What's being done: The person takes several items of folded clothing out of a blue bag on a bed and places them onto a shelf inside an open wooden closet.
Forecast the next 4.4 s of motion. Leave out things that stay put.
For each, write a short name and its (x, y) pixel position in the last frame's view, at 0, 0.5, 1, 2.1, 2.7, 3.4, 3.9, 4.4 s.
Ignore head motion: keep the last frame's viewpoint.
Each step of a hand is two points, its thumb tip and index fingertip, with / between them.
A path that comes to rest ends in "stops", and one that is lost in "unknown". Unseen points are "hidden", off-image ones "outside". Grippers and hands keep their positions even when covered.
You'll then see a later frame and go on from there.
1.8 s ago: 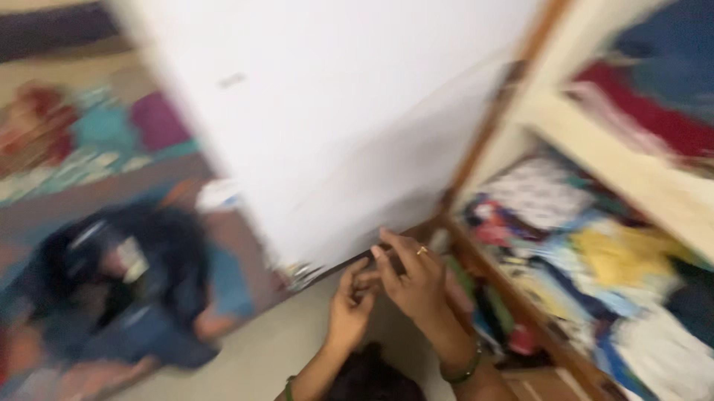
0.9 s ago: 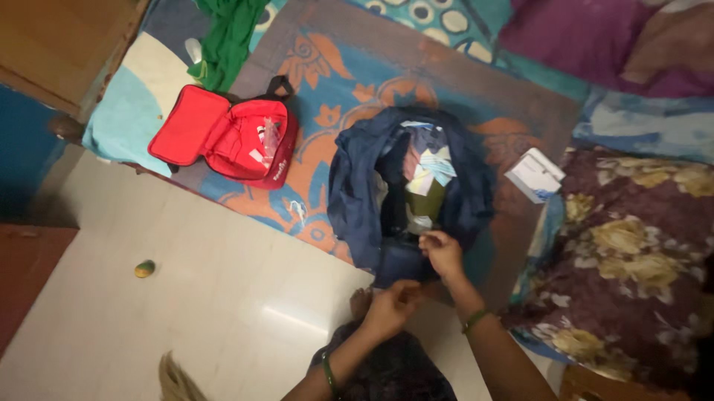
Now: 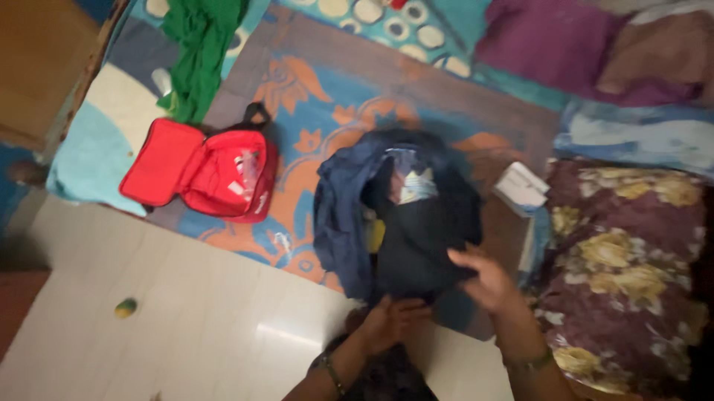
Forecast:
black trousers: (422, 247) outside outside outside hidden hidden hidden hidden
left hand: (399, 294)/(416, 295) (570, 376)/(595, 372) outside unknown
right hand: (456, 282)/(448, 259) outside outside outside outside unknown

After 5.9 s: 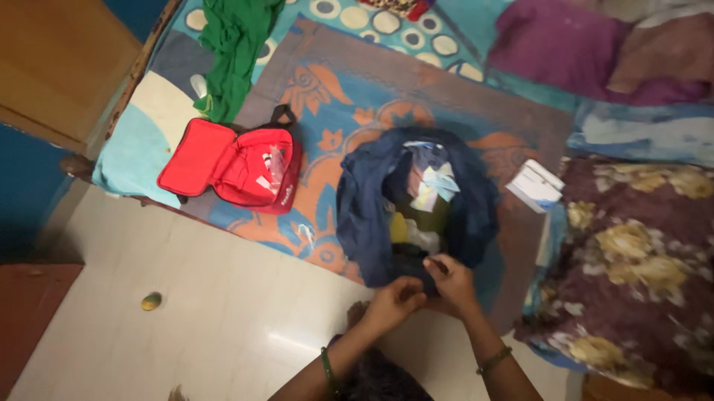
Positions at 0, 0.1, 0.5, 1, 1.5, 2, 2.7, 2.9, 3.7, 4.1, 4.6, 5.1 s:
navy printed T-shirt: hidden hidden hidden (438, 181) (522, 305) outside outside outside outside outside outside outside
plain dark navy garment: hidden hidden hidden (447, 209) (506, 234) outside outside outside outside outside outside outside
left hand: (422, 296)/(418, 284) (411, 273)/(407, 262) (374, 258)/(373, 251) (386, 232)/(390, 230) (460, 223)/(525, 238) outside outside outside outside outside outside outside
right hand: (427, 260)/(432, 257) (415, 239)/(418, 237) (393, 186)/(405, 187) (463, 205)/(463, 191) (505, 338)/(532, 323) outside outside outside outside outside outside outside

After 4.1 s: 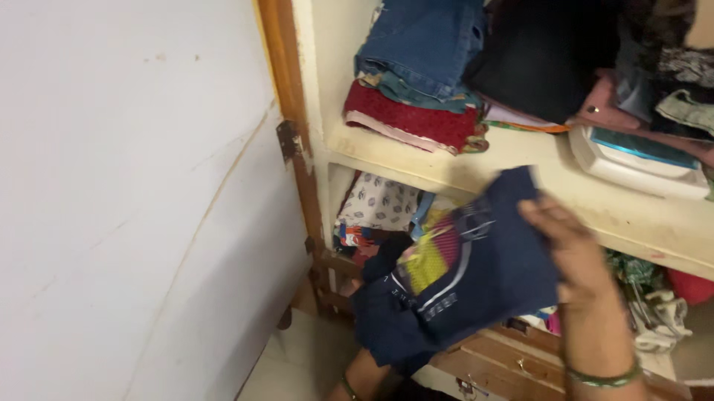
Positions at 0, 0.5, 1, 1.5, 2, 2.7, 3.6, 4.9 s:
navy printed T-shirt: (469, 273) (438, 307) (535, 304) (605, 14) (561, 43) (561, 43) hidden hidden
plain dark navy garment: (385, 262) (390, 263) (545, 198) (390, 213) (397, 196) (514, 205) (562, 24) hidden
left hand: (381, 286)/(428, 279) (400, 297)/(437, 289) (484, 246)/(497, 225) (323, 208)/(363, 176) (347, 189)/(392, 172) (451, 197)/(453, 176) (521, 84)/(513, 80) outside
right hand: (527, 211)/(513, 199) (472, 263)/(454, 253) (439, 298)/(446, 272) (553, 39)/(634, 21) (478, 143)/(491, 127) (508, 159)/(504, 111) (498, 34)/(524, 1) outside

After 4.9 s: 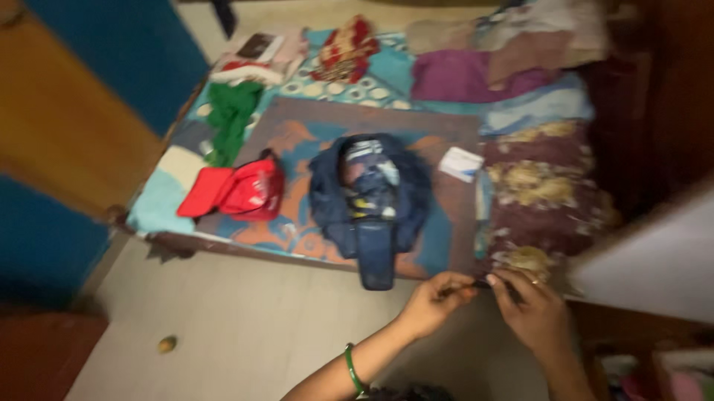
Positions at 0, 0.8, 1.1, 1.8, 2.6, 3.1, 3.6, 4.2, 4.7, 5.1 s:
small embroidered denim dungarees: (371, 189) (371, 189) (374, 204) (381, 150) (495, 284) outside outside outside outside outside
left hand: (468, 298)/(472, 285) (342, 261)/(342, 256) (336, 248)/(336, 244) (332, 236)/(336, 227) (433, 311)/(437, 296) (557, 325)/(630, 389) (687, 366)/outside outside outside outside
right hand: (492, 282)/(497, 272) (385, 226)/(382, 207) (377, 228)/(370, 215) (408, 136)/(402, 125) (557, 290)/(553, 270) outside outside outside outside outside

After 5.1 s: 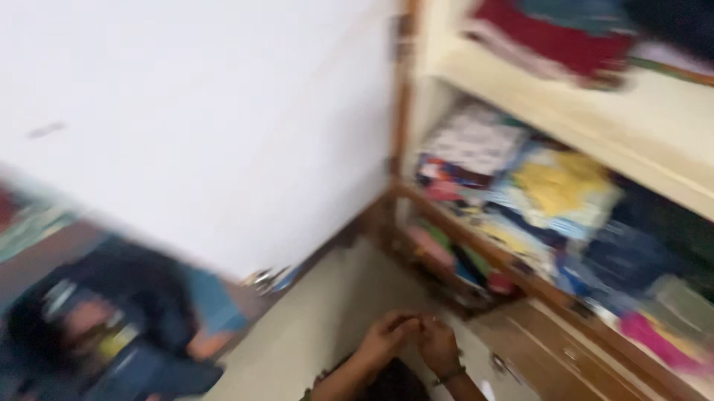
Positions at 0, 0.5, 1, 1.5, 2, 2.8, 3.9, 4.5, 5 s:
pink trousers: (85, 320) (85, 320) (85, 320) (85, 320) (76, 337) outside outside outside outside
left hand: (413, 322)/(417, 319) (242, 399)/(250, 389) outside outside outside outside/(65, 398) outside (426, 381)/(429, 354) (397, 334)/(390, 302)
right hand: (417, 321)/(412, 315) (257, 355)/(265, 347) outside (158, 335)/(161, 335) (143, 334)/(146, 334) outside outside outside/(483, 380) outside/(494, 385)

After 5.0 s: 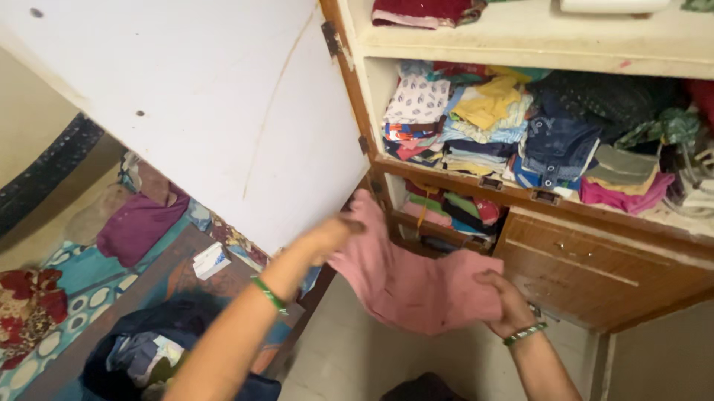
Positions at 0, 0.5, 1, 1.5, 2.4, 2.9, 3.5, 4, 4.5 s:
pink trousers: (413, 284) (458, 201) (572, 32) outside outside outside outside outside outside
left hand: (366, 228)/(361, 218) (464, 234)/(447, 193) (560, 114)/(582, 62) outside (519, 11)/outside (533, 30)/outside outside outside (383, 181)/(391, 175)
right hand: (479, 277)/(471, 273) (488, 216)/(461, 206) (456, 79)/(473, 57) outside (534, 66)/(525, 61) (543, 47)/(552, 33) outside outside (415, 143)/(415, 137)

